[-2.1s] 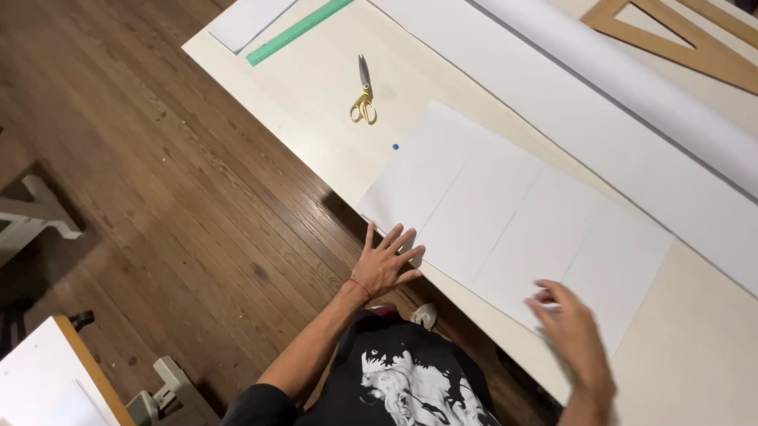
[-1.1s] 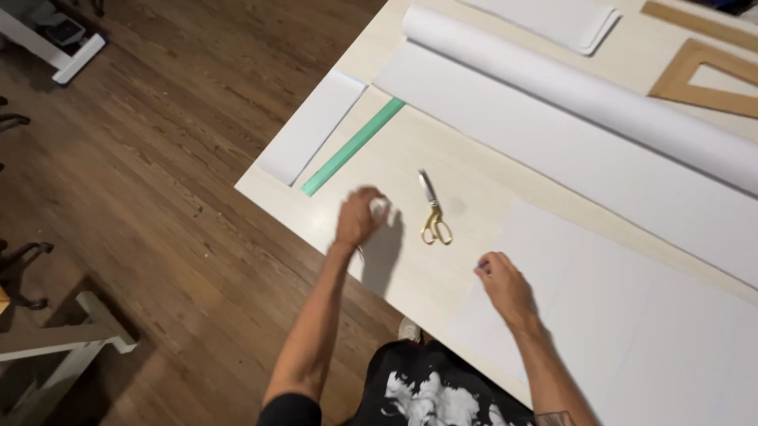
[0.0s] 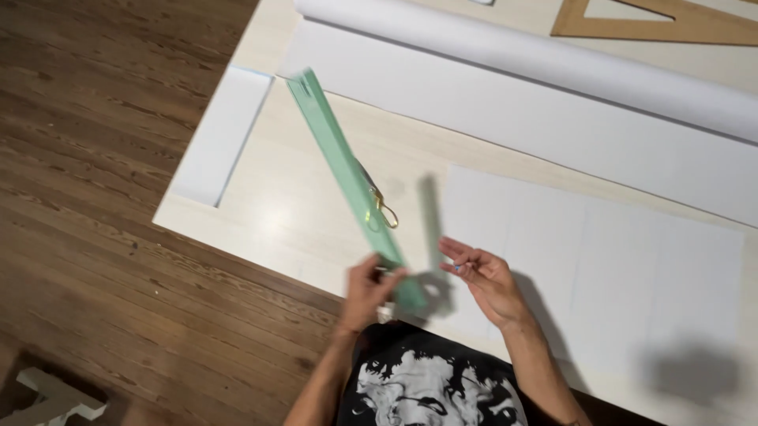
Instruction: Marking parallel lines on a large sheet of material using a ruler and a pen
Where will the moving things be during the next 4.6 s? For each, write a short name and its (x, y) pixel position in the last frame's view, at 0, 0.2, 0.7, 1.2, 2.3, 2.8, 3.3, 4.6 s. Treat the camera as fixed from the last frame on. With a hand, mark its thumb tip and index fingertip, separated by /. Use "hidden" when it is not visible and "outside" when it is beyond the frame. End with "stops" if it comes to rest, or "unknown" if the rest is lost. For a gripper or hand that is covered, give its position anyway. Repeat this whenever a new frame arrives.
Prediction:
green plastic ruler: (355, 189) (472, 219) (585, 264) (537, 243) (531, 229) (529, 226) (526, 235) (525, 235)
left hand: (405, 272)/(397, 270) (509, 305)/(492, 301) (489, 343)/(497, 291) (500, 298)/(507, 247) (498, 269)/(498, 227) (498, 267)/(497, 227) (494, 263)/(492, 231) (492, 260)/(490, 232)
right hand: (455, 267)/(454, 262) (492, 266)/(490, 258) (610, 285)/(603, 278) (558, 250)/(553, 247) (547, 265)/(549, 266) (544, 254)/(545, 255) stops

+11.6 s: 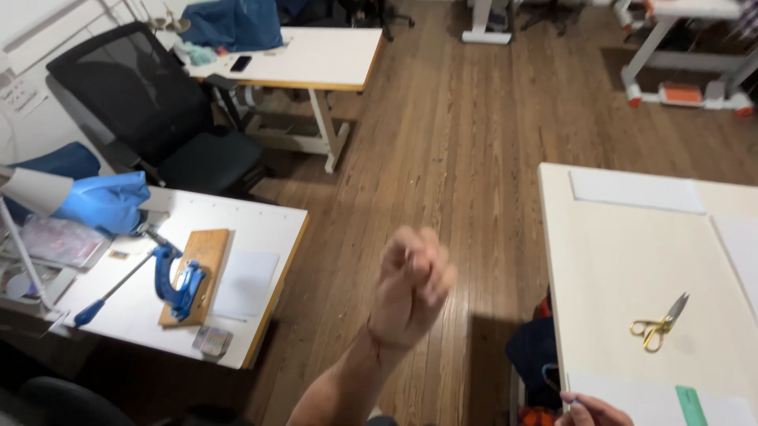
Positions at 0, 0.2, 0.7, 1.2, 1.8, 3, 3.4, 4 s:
small blue marking chalk: (566, 407) (566, 402) (571, 402) (590, 409) outside outside hidden hidden
left hand: (427, 262)/(425, 267) (437, 261)/(438, 255) (435, 365)/(431, 371) (478, 374)/(469, 360) (477, 376)/(467, 363) (441, 421)/(436, 413) (417, 406)/(418, 401) (502, 423)/(522, 423)
right hand: (574, 400)/(562, 391) (571, 402)/(568, 396) (574, 401)/(566, 395) (590, 415)/(593, 400) outside outside outside unknown

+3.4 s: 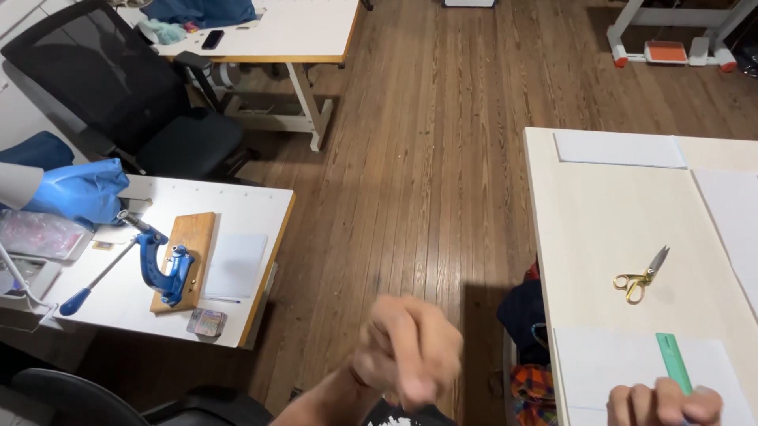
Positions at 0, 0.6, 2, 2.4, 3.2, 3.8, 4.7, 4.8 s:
green plastic ruler: (676, 368) (676, 368) outside outside outside stops
left hand: (409, 381)/(410, 377) (494, 391)/(514, 389) (660, 411)/(698, 396) (647, 405)/(686, 394) stops

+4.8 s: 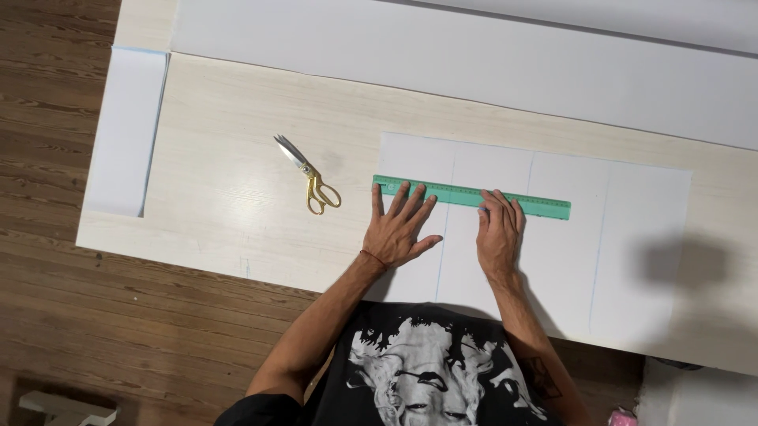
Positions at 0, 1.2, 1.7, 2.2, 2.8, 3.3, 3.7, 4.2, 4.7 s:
small blue marking chalk: (482, 209) (482, 209) (475, 191) (439, 175) hidden hidden hidden hidden hidden
right hand: (477, 209)/(481, 207) (479, 208)/(482, 207) (477, 192)/(481, 187) (439, 181)/(439, 173) (440, 181)/(438, 178) stops

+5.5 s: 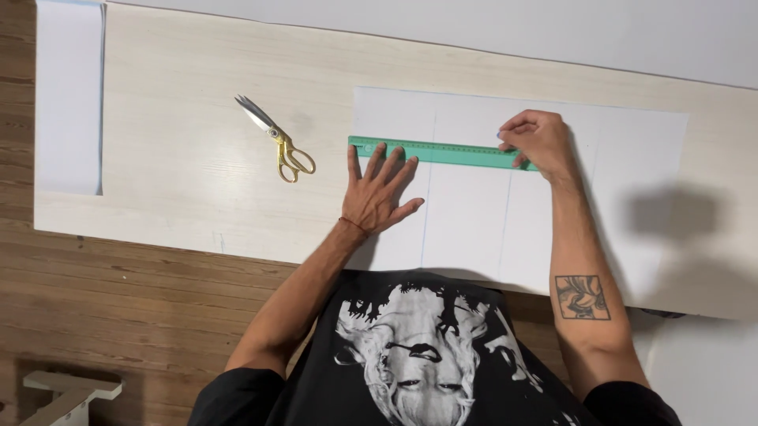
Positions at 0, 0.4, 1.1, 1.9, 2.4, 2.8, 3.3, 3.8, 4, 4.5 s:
small blue marking chalk: (500, 135) (480, 140) hidden hidden hidden (560, 105) (571, 187) (525, 201) (525, 199) (473, 191)
right hand: (502, 135)/(502, 128) (482, 143)/(481, 137) (480, 145)/(479, 140) (480, 143)/(476, 139) (479, 140)/(476, 136) (560, 112)/(565, 106) (576, 185)/(574, 180) (523, 203)/(519, 202) (524, 200)/(520, 197) (471, 192)/(472, 191)

